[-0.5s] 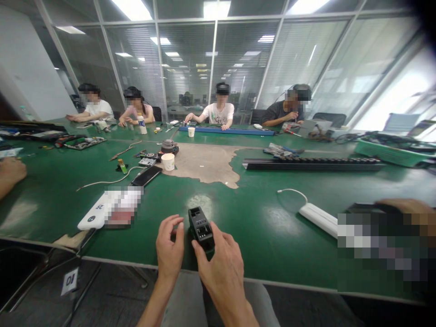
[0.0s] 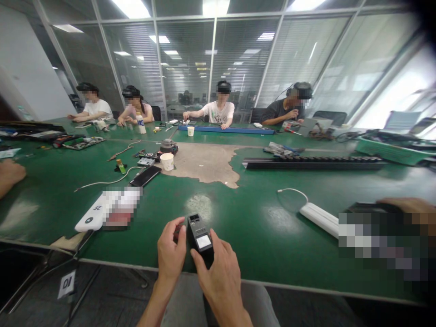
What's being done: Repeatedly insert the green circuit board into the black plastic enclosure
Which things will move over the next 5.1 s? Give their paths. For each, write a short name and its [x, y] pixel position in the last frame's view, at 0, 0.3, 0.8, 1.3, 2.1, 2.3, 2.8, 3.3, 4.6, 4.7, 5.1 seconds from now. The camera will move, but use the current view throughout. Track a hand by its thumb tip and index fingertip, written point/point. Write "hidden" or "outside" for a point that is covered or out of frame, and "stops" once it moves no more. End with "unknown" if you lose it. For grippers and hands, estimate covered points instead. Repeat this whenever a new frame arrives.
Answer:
black plastic enclosure: [200, 238] [201, 238] [229, 232] [230, 235] [204, 229] [201, 232] [203, 241] [209, 229] [224, 231] [215, 232] [203, 235]
left hand: [184, 228]/[185, 219] [186, 229]/[188, 218] [187, 227]/[190, 226] [188, 228]/[191, 228] [182, 227]/[186, 228] [182, 227]/[186, 227] [186, 228]/[189, 228] [185, 227]/[188, 225] [188, 227]/[190, 226] [186, 227]/[189, 226] [182, 227]/[183, 219]
right hand: [198, 251]/[211, 231] [200, 249]/[208, 234] [227, 240]/[237, 228] [226, 247]/[245, 229] [202, 242]/[212, 227] [200, 244]/[209, 228] [198, 257]/[215, 234] [211, 248]/[219, 231] [229, 248]/[236, 234] [220, 249]/[227, 233] [206, 249]/[214, 232]

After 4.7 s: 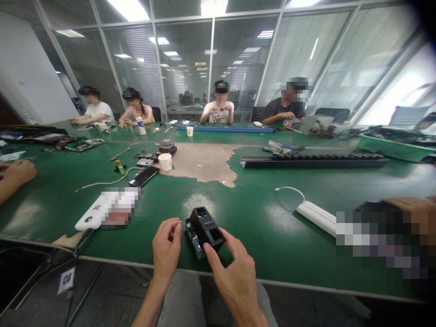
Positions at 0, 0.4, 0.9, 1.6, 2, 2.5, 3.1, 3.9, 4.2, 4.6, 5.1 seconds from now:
black plastic enclosure: [207, 229] [196, 232] [196, 237] [212, 223] [225, 231] [225, 234] [201, 227] [197, 236] [198, 237] [204, 236] [219, 223]
left hand: [180, 225]/[183, 224] [176, 225]/[177, 217] [176, 225]/[180, 213] [180, 224]/[183, 216] [180, 224]/[184, 218] [183, 225]/[186, 220] [179, 225]/[181, 216] [174, 226]/[180, 216] [181, 230]/[185, 219] [185, 230]/[187, 223] [188, 230]/[188, 220]
right hand: [211, 245]/[219, 230] [198, 245]/[206, 230] [196, 252]/[207, 232] [214, 239]/[222, 223] [227, 242]/[235, 230] [222, 245]/[238, 226] [202, 240]/[210, 226] [199, 250]/[207, 232] [198, 247]/[206, 233] [203, 245]/[212, 236] [219, 237]/[229, 225]

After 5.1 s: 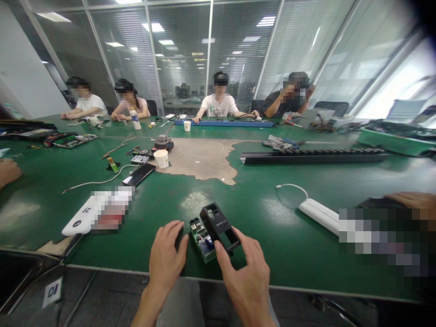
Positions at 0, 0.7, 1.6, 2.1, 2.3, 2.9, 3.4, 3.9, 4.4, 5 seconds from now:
black plastic enclosure: [219, 228] [229, 233] [203, 233] [203, 240] [204, 241] [222, 225] [227, 234] [229, 231] [205, 232] [205, 244]
left hand: [186, 235]/[186, 223] [188, 235]/[188, 224] [186, 236]/[188, 227] [186, 236]/[186, 223] [186, 235]/[186, 225] [186, 236]/[188, 228] [187, 236]/[189, 227] [187, 237]/[189, 229] [186, 237]/[188, 229] [186, 236]/[188, 233]
right hand: [220, 244]/[230, 230] [225, 242]/[240, 228] [202, 247]/[213, 231] [202, 255]/[212, 238] [200, 256]/[216, 236] [224, 243]/[234, 227] [225, 244]/[238, 231] [231, 243]/[241, 231] [209, 248]/[218, 232] [204, 259]/[216, 238]

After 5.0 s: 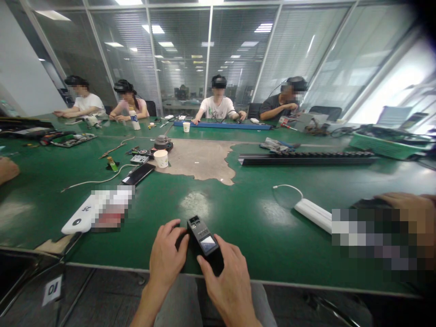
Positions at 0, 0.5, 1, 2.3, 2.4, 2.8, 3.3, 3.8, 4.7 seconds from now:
black plastic enclosure: [204, 241] [203, 235] [228, 225] [206, 229] [204, 230] [201, 235] [204, 243] [206, 227] [223, 227]
right hand: [204, 256]/[216, 235] [205, 250]/[214, 234] [231, 238]/[240, 226] [212, 241]/[220, 228] [209, 243]/[217, 229] [204, 250]/[215, 233] [205, 257]/[216, 239] [212, 244]/[221, 228] [226, 238]/[239, 224]

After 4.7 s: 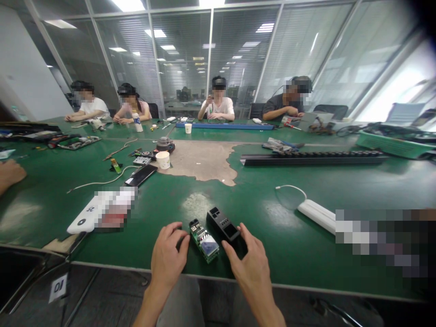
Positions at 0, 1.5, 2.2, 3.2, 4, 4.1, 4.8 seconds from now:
black plastic enclosure: [224, 228] [203, 238] [204, 242] [227, 230] [226, 226] [221, 226] [202, 234]
right hand: [228, 239]/[241, 224] [208, 257]/[217, 237] [205, 253]/[214, 239] [230, 237]/[237, 226] [233, 240]/[241, 230] [230, 242]/[237, 231] [206, 250]/[217, 235]

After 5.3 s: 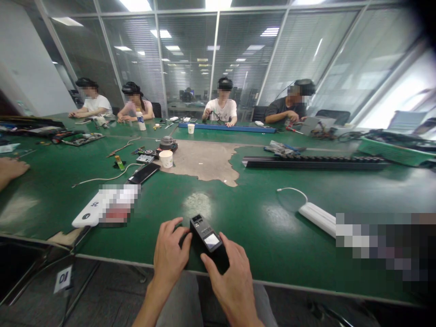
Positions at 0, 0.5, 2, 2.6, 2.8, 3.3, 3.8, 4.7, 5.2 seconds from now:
black plastic enclosure: [208, 240] [206, 232] [227, 227] [209, 227] [208, 229] [207, 235] [210, 241] [225, 221] [223, 225]
right hand: [206, 254]/[221, 235] [210, 248]/[218, 235] [230, 236]/[238, 227] [216, 241]/[224, 230] [214, 245]/[222, 232] [213, 252]/[221, 235] [212, 255]/[221, 240] [232, 236]/[239, 225] [229, 236]/[239, 224]

